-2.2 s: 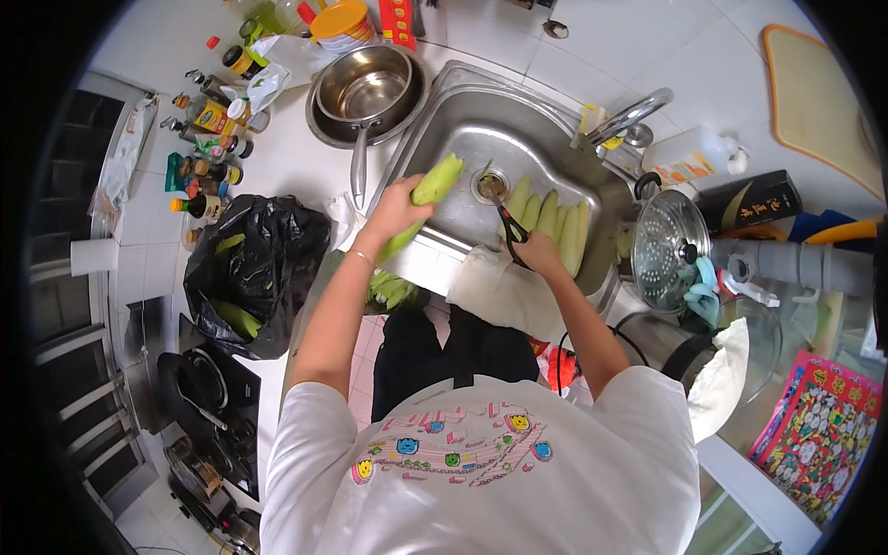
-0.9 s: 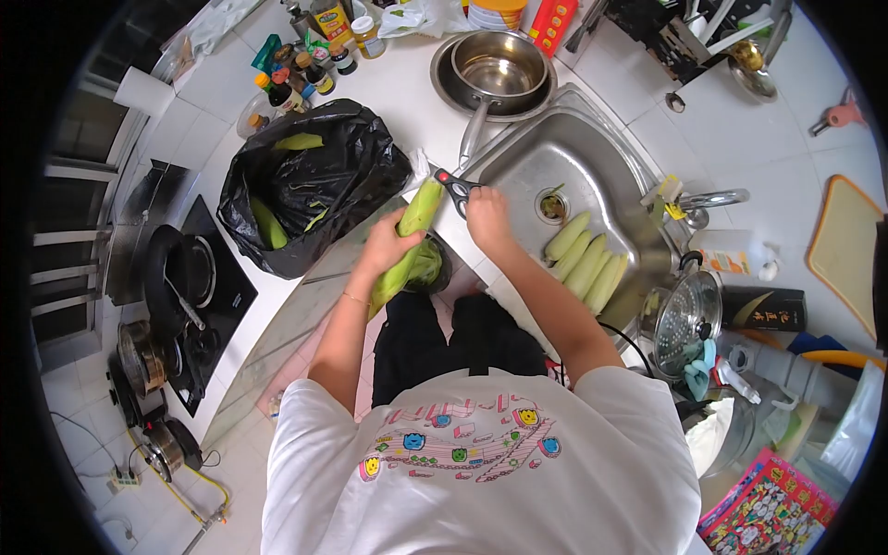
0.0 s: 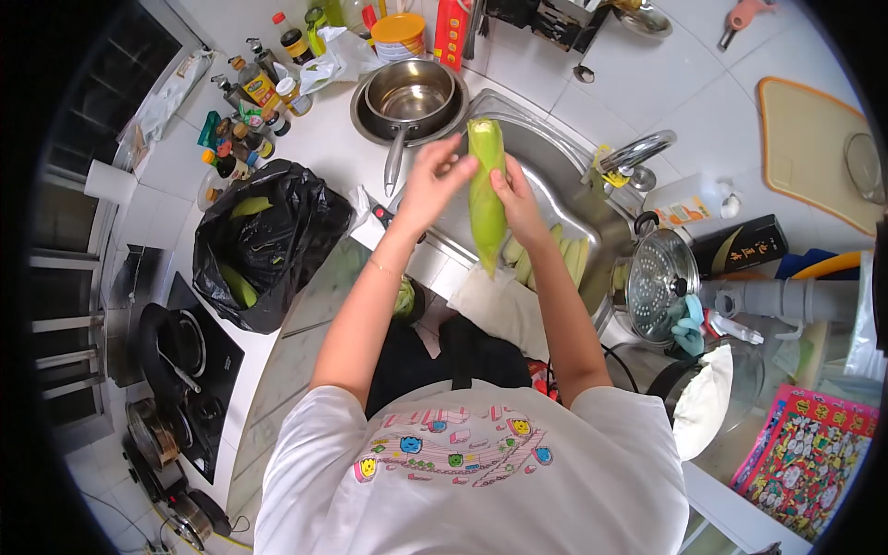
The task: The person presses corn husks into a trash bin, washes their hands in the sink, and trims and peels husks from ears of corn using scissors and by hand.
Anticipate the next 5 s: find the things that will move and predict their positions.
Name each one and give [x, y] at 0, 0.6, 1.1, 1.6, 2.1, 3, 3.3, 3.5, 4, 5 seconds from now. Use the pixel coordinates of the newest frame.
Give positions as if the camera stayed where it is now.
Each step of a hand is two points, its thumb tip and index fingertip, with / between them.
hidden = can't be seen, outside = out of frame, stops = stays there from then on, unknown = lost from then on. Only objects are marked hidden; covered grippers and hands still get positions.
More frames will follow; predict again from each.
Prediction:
ear of corn: [487, 191] [498, 179] [505, 182] [506, 166] [506, 173] [490, 189] [486, 192] [484, 193] [509, 180] [506, 185]
left hand: [476, 171]/[465, 140] [481, 126]/[483, 129] [486, 124]/[488, 134] [483, 136]/[490, 147] [468, 150]/[481, 158] [465, 182]/[468, 201] [456, 191]/[461, 213] [448, 180]/[452, 204] [443, 148]/[481, 147] [478, 167]/[479, 178]
right hand: [494, 171]/[487, 153] [509, 163]/[499, 141] [513, 166]/[501, 144] [495, 155]/[496, 136] [527, 157]/[515, 148] [504, 139]/[504, 137] [502, 140]/[497, 146] [516, 137]/[507, 144] [541, 131]/[533, 136] [518, 156]/[511, 163]

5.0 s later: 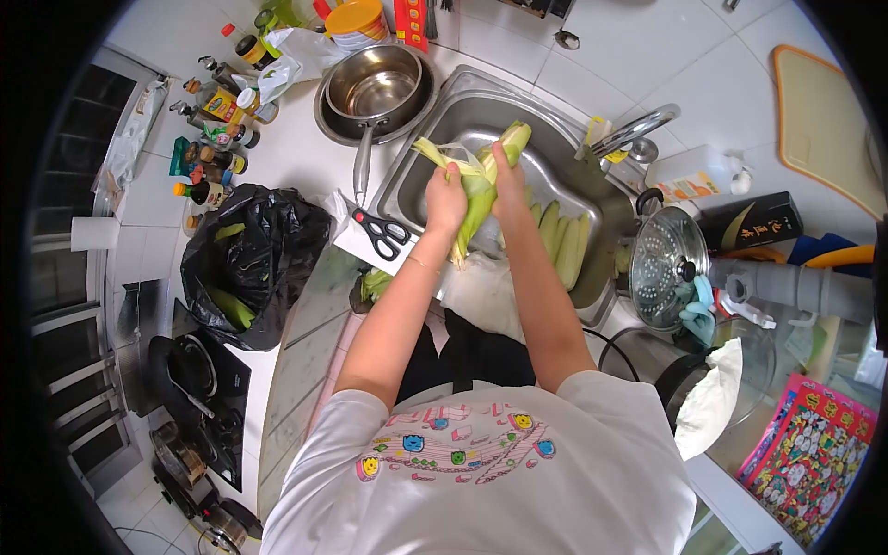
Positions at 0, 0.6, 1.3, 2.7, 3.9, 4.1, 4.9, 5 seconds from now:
ear of corn: [488, 175] [482, 183] [486, 196] [507, 158] [487, 155] [487, 156] [490, 150] [499, 145]
left hand: [453, 161]/[457, 171] [454, 158]/[449, 168] [451, 177]/[461, 184] [486, 166]/[479, 165] [483, 124]/[485, 122] [475, 121]/[483, 123] [462, 124]/[469, 125] [476, 124]/[483, 128]
right hand: [498, 142]/[492, 148] [489, 149]/[483, 158] [481, 160]/[481, 170] [540, 127]/[499, 126] [466, 171]/[482, 130] [463, 177]/[481, 128] [484, 151]/[498, 129] [487, 136]/[500, 122]

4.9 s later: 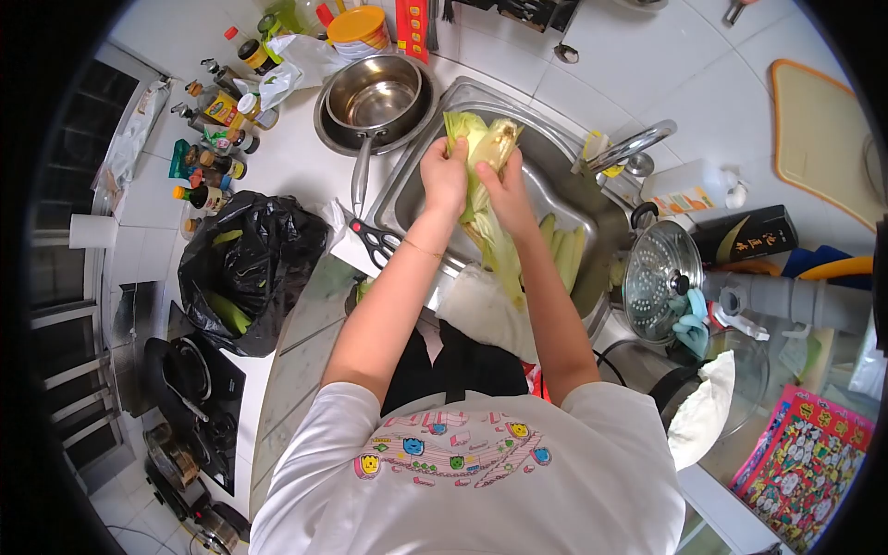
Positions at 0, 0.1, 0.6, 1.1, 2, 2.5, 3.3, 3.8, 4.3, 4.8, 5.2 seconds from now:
ear of corn: [487, 164] [496, 159] [496, 167] [506, 168] [512, 171] [515, 156] [498, 167] [500, 155] [458, 150] [501, 157] [498, 160]
left hand: [460, 137]/[467, 138] [473, 138]/[481, 142] [446, 152]/[457, 150] [475, 176]/[469, 182] [443, 261]/[430, 264] [448, 199]/[403, 170] [472, 221]/[456, 196] [484, 218]/[477, 200] [489, 204]/[483, 192] [483, 209]/[473, 191] [479, 210]/[472, 185]
right hand: [481, 166]/[496, 143] [484, 151]/[498, 137] [509, 138]/[501, 138] [529, 132]/[513, 136] [536, 136]/[521, 140] [542, 123]/[532, 123] [544, 119]/[523, 123] [488, 139]/[496, 130] [456, 159]/[479, 132] [506, 124]/[496, 135] [505, 126]/[491, 139]

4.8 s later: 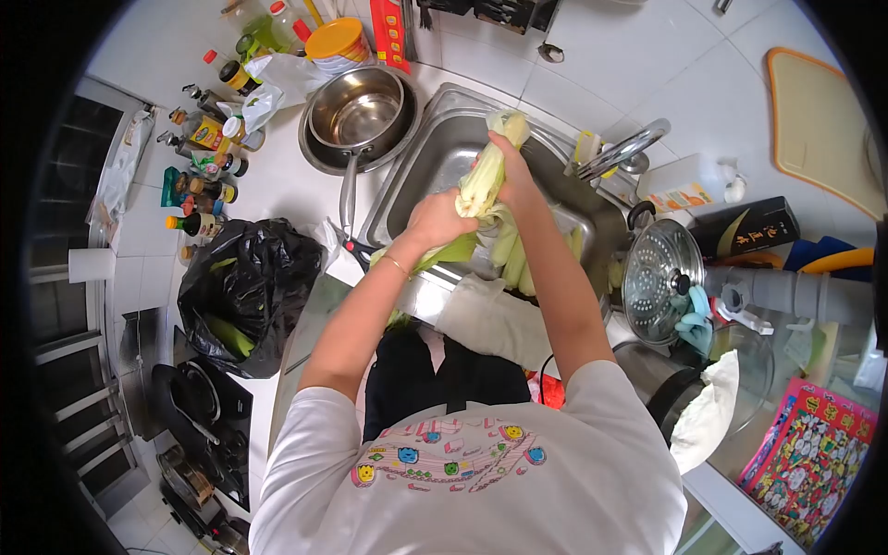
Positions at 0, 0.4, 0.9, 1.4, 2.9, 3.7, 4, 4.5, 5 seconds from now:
ear of corn: [490, 166] [487, 171] [496, 172] [525, 169] [482, 207] [501, 208] [494, 188] [466, 208] [472, 215]
bunch of corn husks: hidden hidden hidden [412, 197] [461, 187] stops
left hand: [474, 223]/[463, 204] [470, 225]/[461, 199] [472, 221]/[452, 201] [422, 187]/[405, 183] [421, 188]/[442, 185] [462, 190]/[436, 181] [487, 210]/[474, 181] [439, 198]/[436, 196] [406, 194]/[414, 194]
right hand: [492, 132]/[484, 144] [492, 134]/[479, 148] [532, 140]/[497, 143] [543, 155]/[529, 147] [499, 187]/[481, 184] [527, 182]/[494, 179] [494, 189]/[483, 178] [472, 202]/[467, 187] [476, 192]/[470, 187]

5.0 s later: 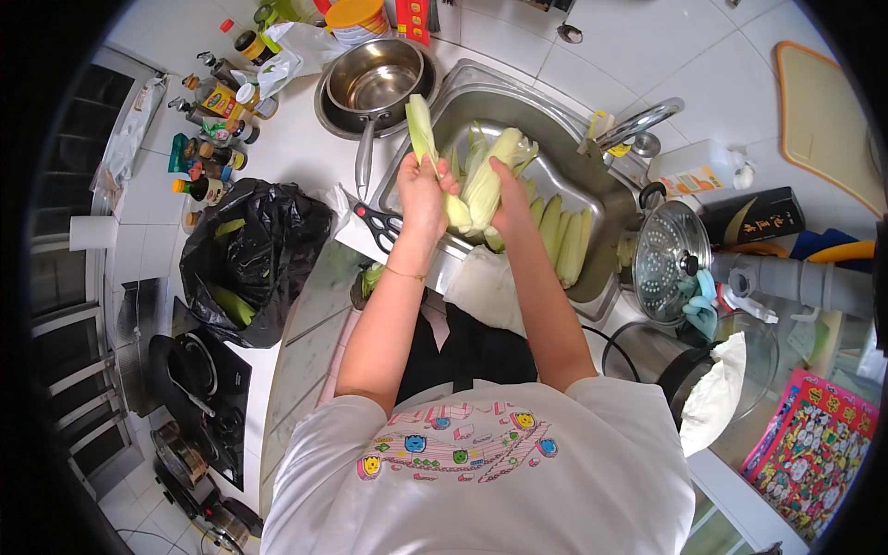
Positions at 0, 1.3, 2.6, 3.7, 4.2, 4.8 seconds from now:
ear of corn: [490, 180] [471, 161] [494, 161] [464, 144] [439, 177] [409, 162]
left hand: [426, 153]/[435, 154] [452, 143]/[469, 145] [432, 146]/[446, 166] [452, 152]/[471, 143] [427, 138]/[454, 146] [395, 109]/[434, 135]
right hand: [494, 160]/[487, 156] [498, 148]/[481, 141] [471, 174]/[494, 137] [448, 171]/[480, 141] [474, 134]/[472, 99] unknown

